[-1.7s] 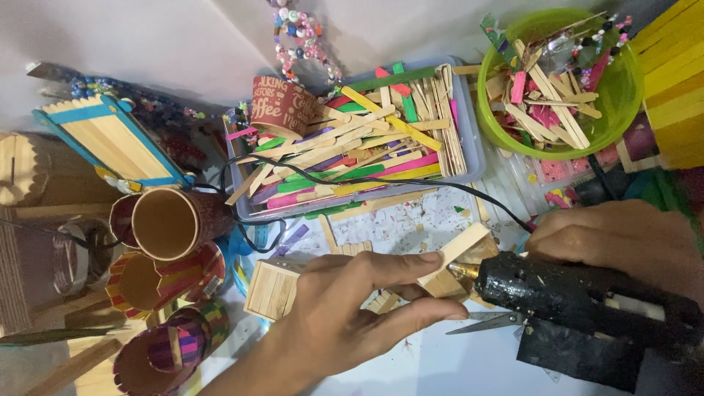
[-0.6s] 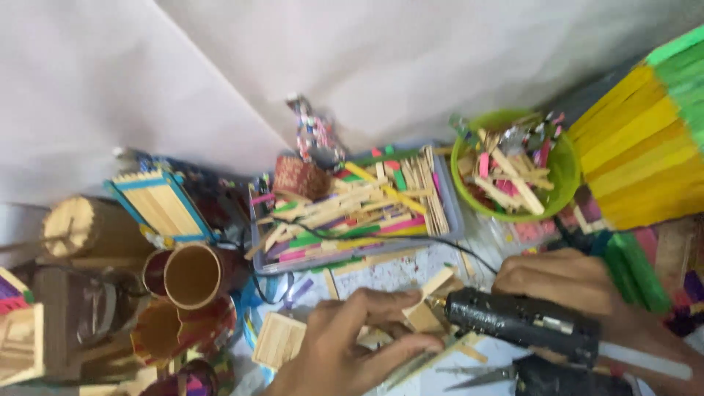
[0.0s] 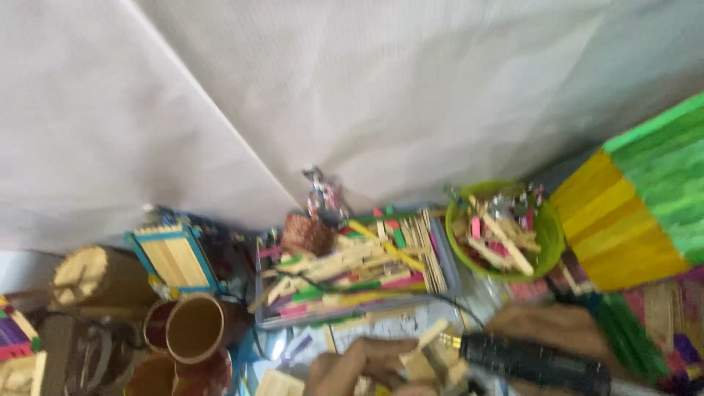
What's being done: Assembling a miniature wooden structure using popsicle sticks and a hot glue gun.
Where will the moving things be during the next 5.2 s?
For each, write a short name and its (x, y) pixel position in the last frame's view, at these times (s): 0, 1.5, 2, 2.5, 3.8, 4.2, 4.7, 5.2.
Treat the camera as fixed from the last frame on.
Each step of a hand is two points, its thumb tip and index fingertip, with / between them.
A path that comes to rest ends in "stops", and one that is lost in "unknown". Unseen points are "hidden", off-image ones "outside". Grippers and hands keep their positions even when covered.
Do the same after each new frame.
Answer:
black hot glue gun: (528, 362) (576, 311) (585, 308) (581, 313) (529, 371) stops
small open popsicle-stick box: (431, 354) (474, 330) (478, 325) (469, 329) (437, 344) stops
right hand: (510, 365)/(489, 350) (510, 327)/(513, 323) (513, 326)/(517, 317) (505, 327)/(510, 322) (491, 365)/(488, 353) (491, 377)/(491, 352) stops

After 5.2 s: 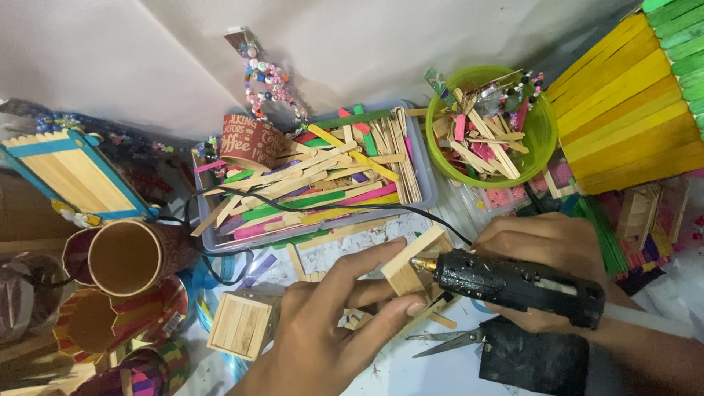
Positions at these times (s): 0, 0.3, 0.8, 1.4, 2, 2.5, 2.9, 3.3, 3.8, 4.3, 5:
black hot glue gun: (515, 286) (515, 284) (516, 281) (512, 282) (512, 284) (510, 290) (514, 288) (514, 289) (509, 285) (524, 285) (486, 311)
small open popsicle-stick box: (418, 264) (418, 263) (416, 260) (412, 258) (413, 258) (414, 259) (412, 260) (411, 260) (408, 258) (385, 237) (383, 253)
left hand: (415, 302)/(401, 241) (414, 302)/(401, 239) (411, 301)/(400, 236) (409, 299)/(393, 239) (410, 299)/(394, 240) (412, 302)/(395, 241) (411, 306)/(394, 240) (413, 306)/(393, 241) (410, 301)/(391, 239) (367, 268)/(350, 210) (366, 280)/(347, 217)
right hand: (468, 292)/(470, 265) (469, 291)/(469, 259) (473, 289)/(472, 257) (471, 292)/(469, 256) (466, 291)/(468, 260) (464, 288)/(470, 267) (469, 296)/(469, 263) (476, 288)/(475, 262) (471, 281)/(474, 257) (474, 290)/(478, 262) (482, 304)/(472, 286)

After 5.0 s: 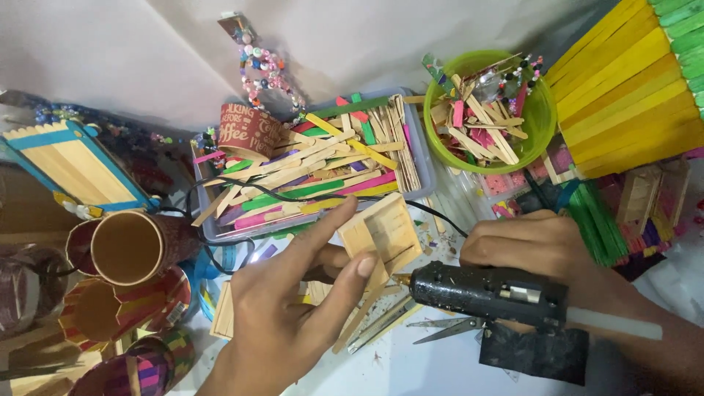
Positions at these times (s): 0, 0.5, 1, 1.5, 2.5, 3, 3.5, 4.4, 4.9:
black hot glue gun: (484, 294) (482, 290) (484, 291) (485, 290) (488, 288) (487, 286) (486, 284) (485, 272) (481, 276)
right hand: (479, 286)/(470, 270) (468, 268)/(468, 269) (464, 263)/(472, 270) (466, 264)/(474, 268) (465, 260)/(476, 267) (473, 260)/(475, 265) (483, 278)/(473, 269) (476, 269)/(471, 261) (470, 268)/(468, 259)

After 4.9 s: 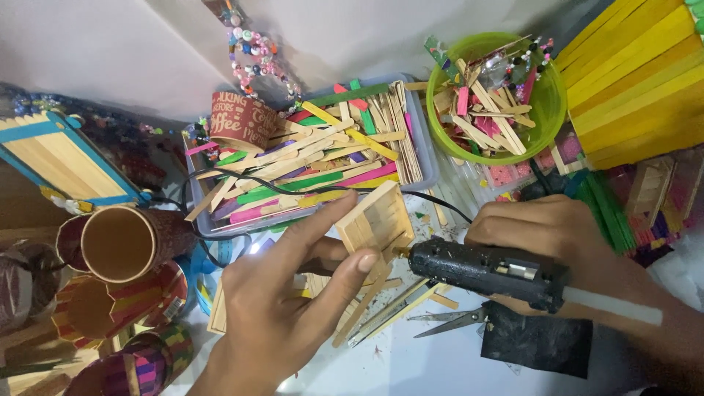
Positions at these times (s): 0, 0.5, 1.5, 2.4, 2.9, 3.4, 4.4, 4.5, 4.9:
black hot glue gun: (484, 272) (470, 292) (471, 190) stops
small open popsicle-stick box: (374, 224) (350, 216) (340, 225) (396, 225) (416, 239) (413, 229) (420, 236) stops
plain wooden popsicle stick: (362, 306) (362, 306) (362, 306) (472, 255) (476, 259) (472, 248) (459, 249) stops
left hand: (364, 256)/(341, 199) (336, 235)/(310, 185) (323, 246)/(296, 195) (389, 247)/(357, 239) (405, 263)/(370, 253) (401, 256)/(410, 227) (412, 267)/(412, 235) stops
right hand: (473, 264)/(470, 254) (472, 268)/(468, 260) (390, 288)/(372, 275) (468, 273)/(440, 248) (456, 268)/(456, 249) (473, 260)/(487, 226) (460, 258)/(481, 230) stops

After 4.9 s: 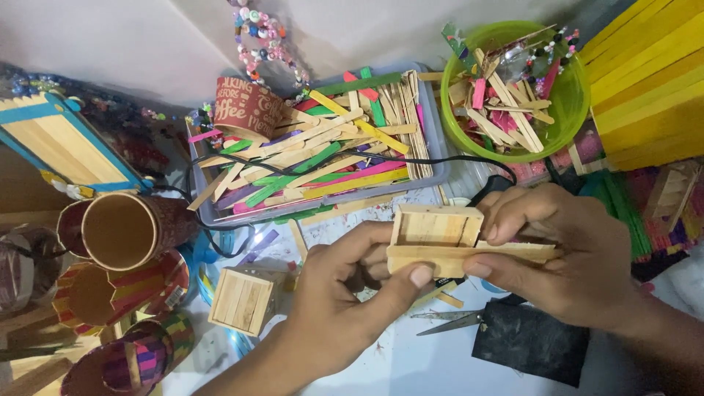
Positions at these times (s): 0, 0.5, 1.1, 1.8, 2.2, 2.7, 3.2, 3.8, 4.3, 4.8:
small open popsicle-stick box: (435, 239) (435, 241) (434, 243) (431, 241) (433, 239) (431, 244) (432, 247) (438, 248) (445, 246) (440, 255)
plain wooden popsicle stick: (472, 254) (471, 255) (470, 255) (470, 253) (473, 252) (472, 257) (471, 256) (474, 259) (481, 257) (478, 269)
left hand: (425, 271)/(428, 234) (424, 272)/(427, 238) (415, 265)/(421, 245) (410, 260)/(422, 243) (415, 264)/(423, 244) (417, 265)/(420, 252) (416, 265)/(423, 267) (417, 268)/(426, 255) (410, 266)/(424, 246) (425, 279)/(424, 258)
right hand: (472, 261)/(495, 237) (468, 262)/(495, 238) (468, 262)/(490, 241) (479, 256)/(496, 236) (467, 259)/(467, 225) (470, 263)/(467, 234) (465, 260)/(464, 237) (467, 260)/(471, 242) (476, 261)/(480, 242) (466, 273)/(471, 256)

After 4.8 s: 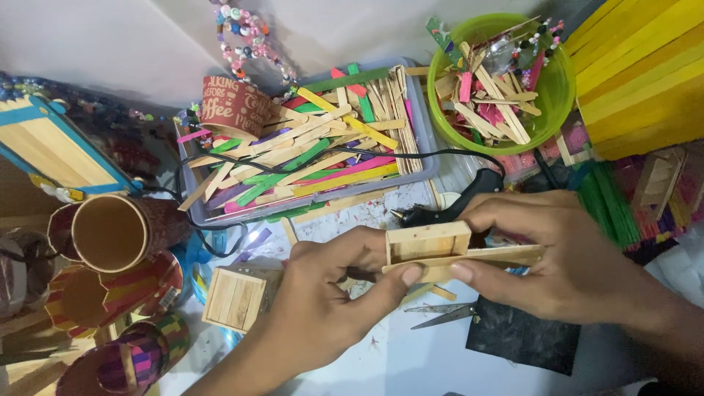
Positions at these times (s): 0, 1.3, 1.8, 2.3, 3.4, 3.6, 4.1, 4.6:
small open popsicle-stick box: (427, 247) (399, 254) (401, 302) (406, 287) (407, 288) (428, 268) (428, 267) (432, 280)
plain wooden popsicle stick: (464, 260) (449, 262) (470, 265) (456, 270) hidden hidden (429, 270) (432, 280)
left hand: (411, 271)/(411, 251) (421, 271)/(413, 261) (358, 232)/(413, 230) (405, 283)/(414, 252) (413, 295)/(424, 264) (398, 297)/(408, 279) (397, 286)/(397, 273) (383, 300)/(408, 296)
right hand: (454, 264)/(459, 248) (461, 271)/(448, 248) (512, 313)/(466, 281) (478, 282)/(463, 250) (444, 298)/(438, 264) (463, 286)/(454, 266) (456, 273)/(457, 272) (459, 280)/(449, 268)

